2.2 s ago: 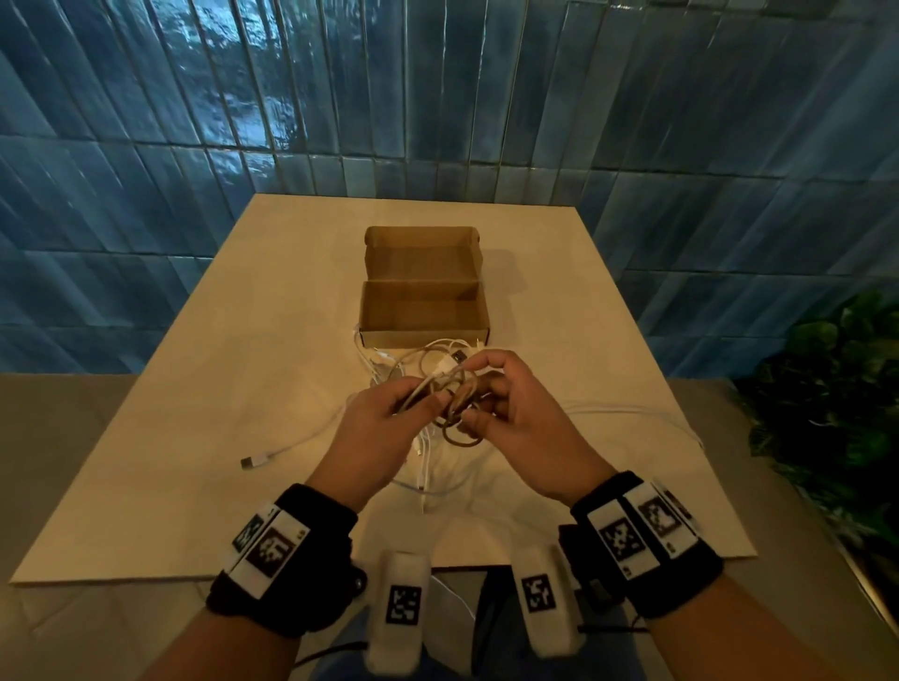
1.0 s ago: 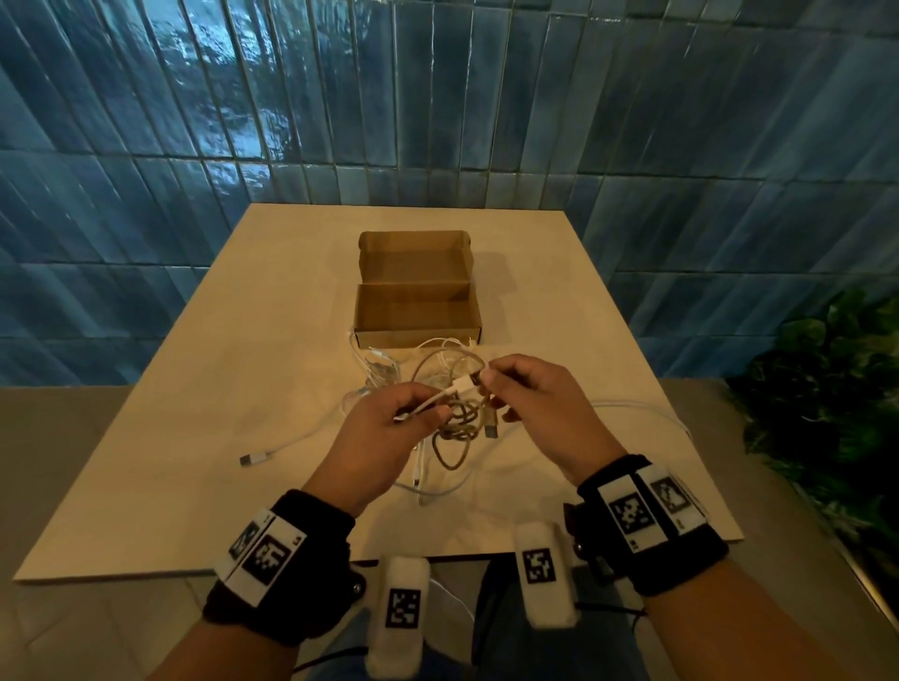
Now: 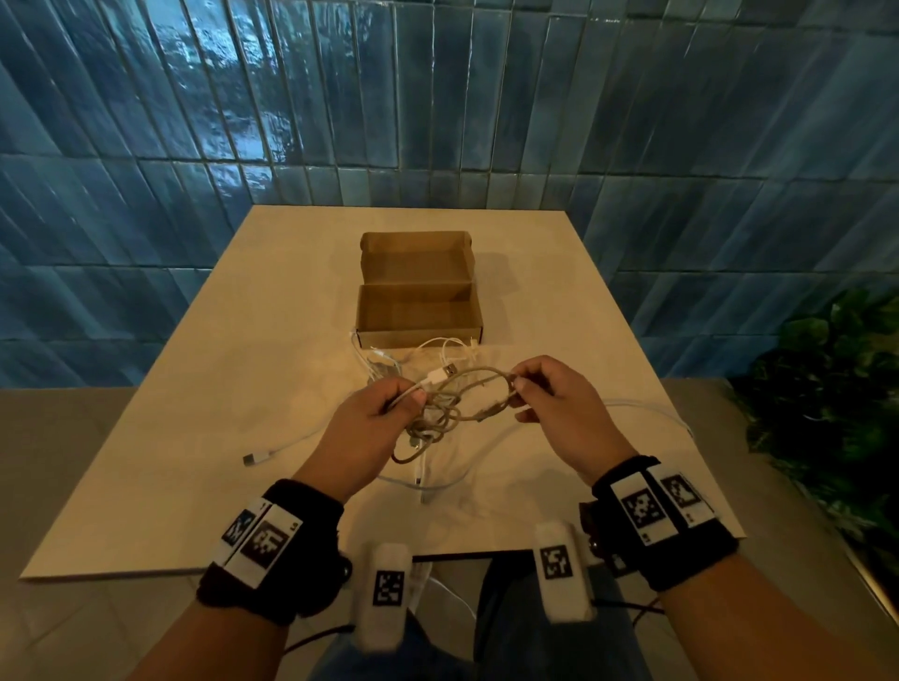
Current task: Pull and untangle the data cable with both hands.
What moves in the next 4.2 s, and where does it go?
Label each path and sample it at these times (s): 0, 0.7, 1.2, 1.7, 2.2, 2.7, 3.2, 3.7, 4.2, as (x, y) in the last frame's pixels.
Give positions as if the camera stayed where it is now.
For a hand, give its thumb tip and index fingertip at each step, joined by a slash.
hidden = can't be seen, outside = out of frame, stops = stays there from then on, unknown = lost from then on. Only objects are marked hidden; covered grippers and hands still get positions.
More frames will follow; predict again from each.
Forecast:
beige braided USB cable: (447, 407) (445, 418) (444, 418) (411, 402) (439, 419) (450, 421) (436, 414) (440, 390) (456, 412)
white USB cable: (421, 383) (415, 394) (419, 387) (354, 376) (415, 381) (430, 386) (401, 376) (412, 364) (383, 361)
left hand: (420, 389)/(424, 412) (420, 396)/(436, 410) (425, 393)/(437, 411) (363, 379)/(381, 400) (416, 392)/(430, 399) (430, 397)/(442, 406) (396, 379)/(416, 395) (410, 377)/(424, 387) (387, 371)/(404, 389)
right hand: (520, 378)/(506, 380) (515, 391)/(502, 391) (487, 370)/(474, 388) (549, 348)/(546, 380) (481, 389)/(460, 382) (471, 399)/(461, 385) (562, 393)/(553, 389) (483, 373)/(475, 362) (480, 408)/(474, 396)

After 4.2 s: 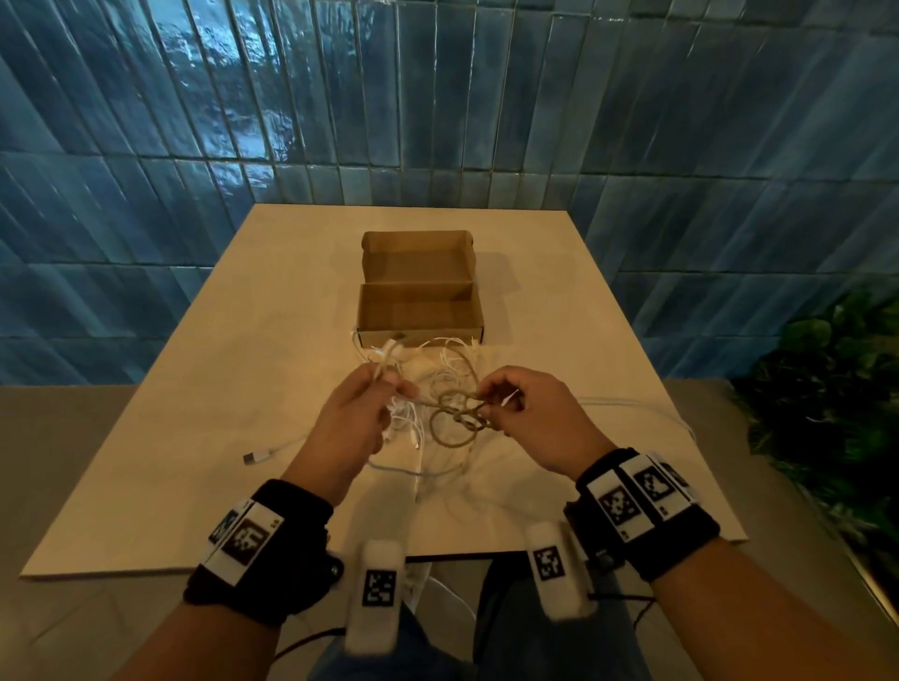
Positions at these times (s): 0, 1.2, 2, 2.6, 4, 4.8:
beige braided USB cable: (457, 413) (476, 414) (457, 418) (459, 412) (531, 394) (516, 407)
white USB cable: (384, 361) (453, 381) (434, 369) (436, 357) (401, 387) (337, 326)
left hand: (388, 371)/(405, 389) (465, 390)/(475, 396) (434, 381)/(450, 398) (434, 378)/(437, 401) (410, 389)/(393, 414) (379, 350)/(347, 338)
right hand: (480, 409)/(475, 397) (491, 384)/(487, 386) (478, 407)/(479, 396) (482, 403)/(490, 404) (567, 363)/(558, 360) (532, 367)/(525, 364)

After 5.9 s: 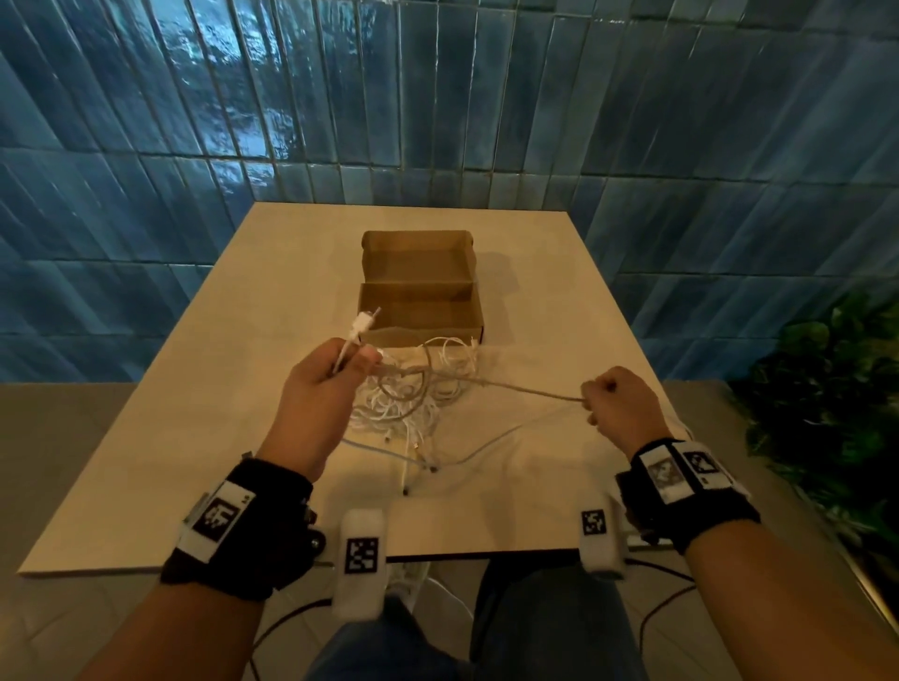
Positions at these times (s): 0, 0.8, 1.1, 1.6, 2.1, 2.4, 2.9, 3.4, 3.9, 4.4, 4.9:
beige braided USB cable: (471, 381) (465, 402) (510, 396) (489, 414) (474, 410) (463, 400) (468, 396) (487, 410) (491, 405) (481, 412) (466, 415)
white USB cable: (354, 336) (391, 337) (358, 346) (465, 378) (453, 369) (432, 346) (438, 359) (357, 326) (351, 308) (303, 275) (342, 296)
left hand: (373, 346)/(385, 366) (387, 350)/(402, 368) (372, 348)/(364, 373) (485, 389)/(479, 393) (459, 369)/(460, 386) (434, 350)/(430, 370) (431, 357)/(429, 380) (349, 334)/(357, 347) (343, 317)/(351, 331) (301, 286)/(316, 300) (335, 310)/(346, 324)
right hand: (584, 385)/(588, 394) (475, 398)/(468, 395) (523, 391)/(520, 390) (485, 392)/(481, 387) (479, 379)/(473, 378) (471, 397)/(476, 403) (488, 409)/(491, 409) (534, 401)/(558, 442) (561, 419)/(562, 441) (581, 380)/(565, 384) (556, 343)/(545, 345)

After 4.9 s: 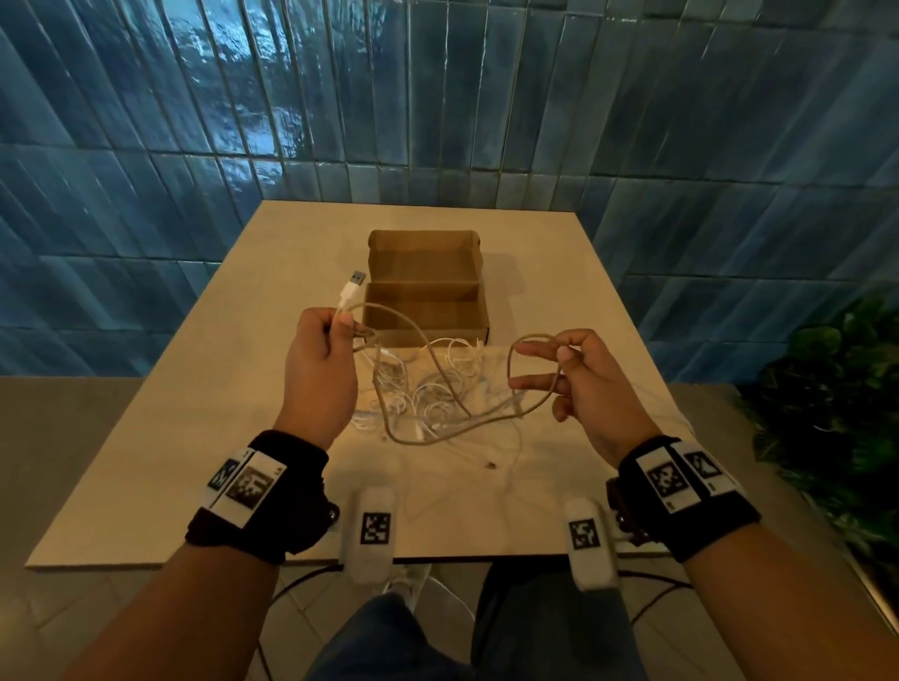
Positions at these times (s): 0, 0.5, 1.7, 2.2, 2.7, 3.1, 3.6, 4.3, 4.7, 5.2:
beige braided USB cable: (471, 418) (464, 428) (447, 415) (477, 440) (444, 435) (466, 435) (466, 421) (463, 408) (471, 399) (510, 389)
white USB cable: (347, 296) (357, 315) (342, 290) (389, 298) (434, 327) (458, 346) (461, 332) (457, 333) (457, 335) (383, 322)
left hand: (340, 310)/(351, 324) (352, 327)/(359, 341) (335, 308)/(346, 326) (383, 315)/(391, 334) (422, 341)/(427, 360) (452, 358)/(461, 361) (455, 359)/(471, 348) (456, 357)/(470, 357) (462, 362)/(460, 367) (379, 335)/(385, 338)
right hand: (563, 346)/(551, 348) (570, 442)/(541, 406) (523, 385)/(508, 377) (548, 411)/(552, 410) (462, 380)/(460, 373) (464, 380)/(454, 383) (478, 360)/(465, 371) (481, 356)/(469, 368) (488, 344)/(483, 357) (584, 312)/(584, 319)

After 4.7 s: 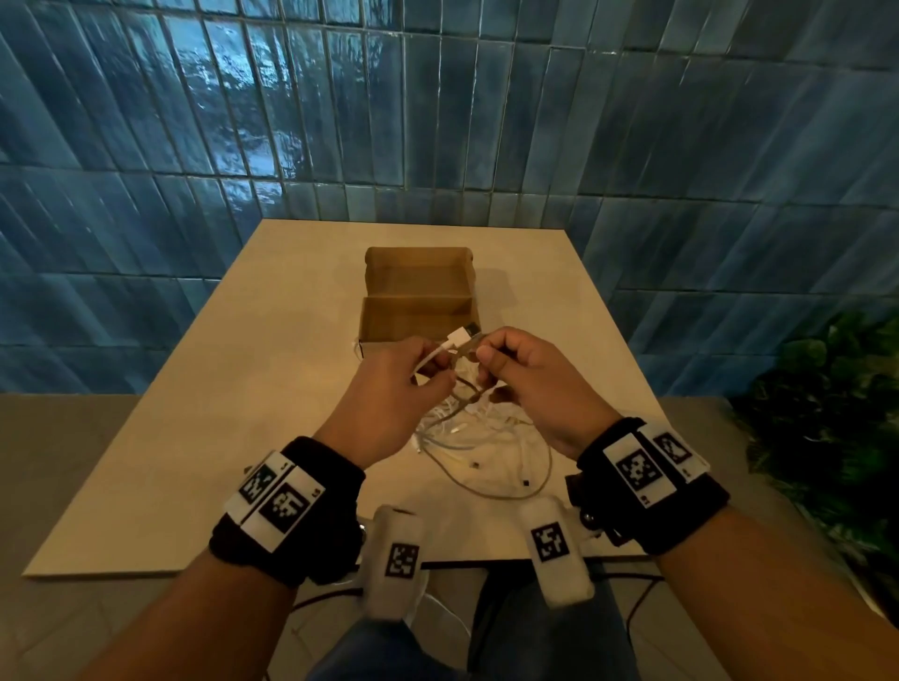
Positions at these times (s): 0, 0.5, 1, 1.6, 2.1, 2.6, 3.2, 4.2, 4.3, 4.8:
beige braided USB cable: (464, 403) (501, 394) (500, 353) (495, 393) (498, 360) (508, 372) (476, 415) (481, 371) (483, 372) (482, 354)
white USB cable: (449, 343) (379, 331) (379, 329) (433, 337) (341, 300) (335, 298) (344, 299) (308, 288) (308, 289) (338, 311)
left hand: (455, 368)/(453, 372) (375, 344)/(381, 346) (378, 339)/(379, 358) (423, 346)/(425, 368) (340, 317)/(352, 331) (335, 317)/(345, 327) (354, 316)/(364, 327) (319, 308)/(329, 321) (318, 309)/(328, 322) (339, 325)/(349, 333)
right hand: (478, 351)/(474, 363) (569, 320)/(568, 327) (580, 363)/(573, 381) (491, 427)/(489, 416) (561, 372)/(556, 390) (552, 389)/(569, 411) (535, 419)/(533, 445) (539, 412)/(536, 428) (569, 418)/(568, 432) (622, 386)/(604, 395)

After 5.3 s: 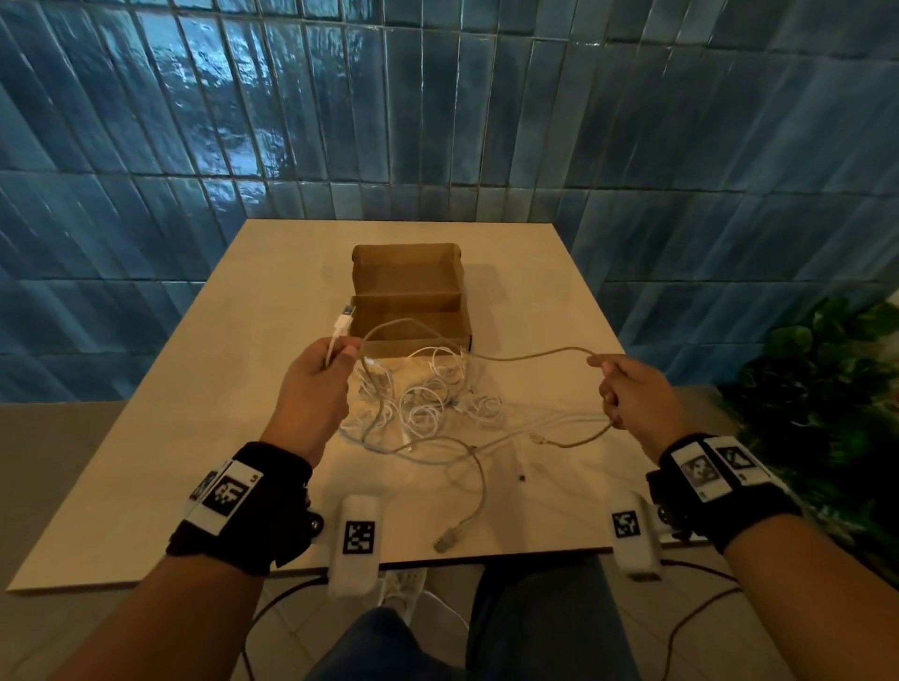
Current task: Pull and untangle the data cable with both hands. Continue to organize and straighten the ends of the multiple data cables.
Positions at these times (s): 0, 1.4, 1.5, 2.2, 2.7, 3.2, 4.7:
beige braided USB cable: (471, 355) (542, 399) (543, 401) (429, 365) (477, 425) (430, 323) (473, 413)
white USB cable: (340, 329) (395, 334) (400, 335) (247, 271) (390, 317) (288, 272) (349, 320)
left hand: (348, 344)/(363, 346) (396, 353)/(431, 345) (395, 353)/(430, 347) (265, 288)/(290, 302) (472, 358)/(432, 351) (336, 307)/(323, 312) (370, 353)/(364, 364)
right hand: (608, 364)/(586, 366) (403, 379)/(411, 385) (402, 391)/(403, 391) (513, 360)/(511, 369) (442, 356)/(437, 361) (512, 348)/(502, 350) (520, 429)/(524, 420)

